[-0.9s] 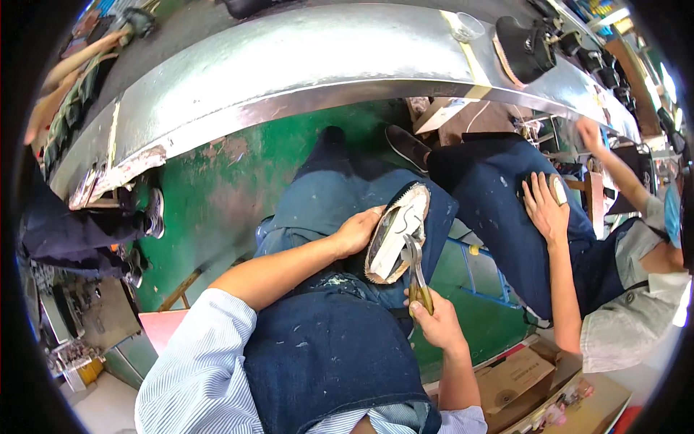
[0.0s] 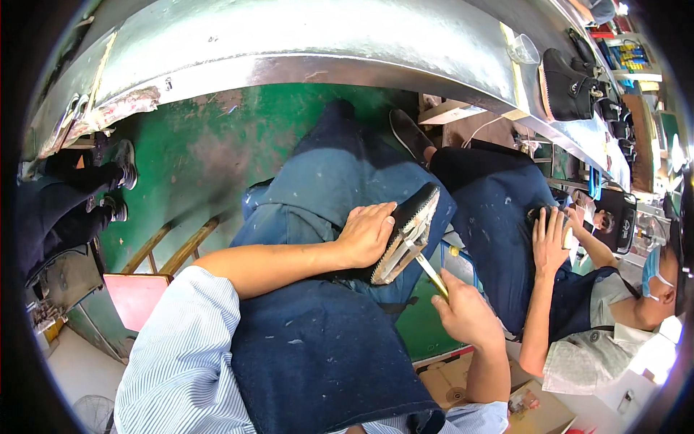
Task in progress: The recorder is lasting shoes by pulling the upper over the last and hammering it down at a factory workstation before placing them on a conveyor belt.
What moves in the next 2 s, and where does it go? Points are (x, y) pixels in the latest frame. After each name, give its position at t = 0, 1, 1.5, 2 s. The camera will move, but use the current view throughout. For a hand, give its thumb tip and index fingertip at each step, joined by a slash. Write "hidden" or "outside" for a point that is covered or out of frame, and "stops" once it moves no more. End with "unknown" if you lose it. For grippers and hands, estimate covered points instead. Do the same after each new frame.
black shoe on a last with white insole: (407, 232) (388, 217) (388, 215) (394, 219)
lasting pliers with yellow-green handles: (427, 268) (405, 252) (413, 225) (414, 241)
left hand: (389, 221)/(392, 204) (386, 220)/(375, 180) (384, 218)/(372, 175) (386, 223)/(404, 195)
right hand: (438, 299)/(446, 273) (401, 281)/(398, 265) (416, 246)/(408, 247) (414, 259)/(400, 258)

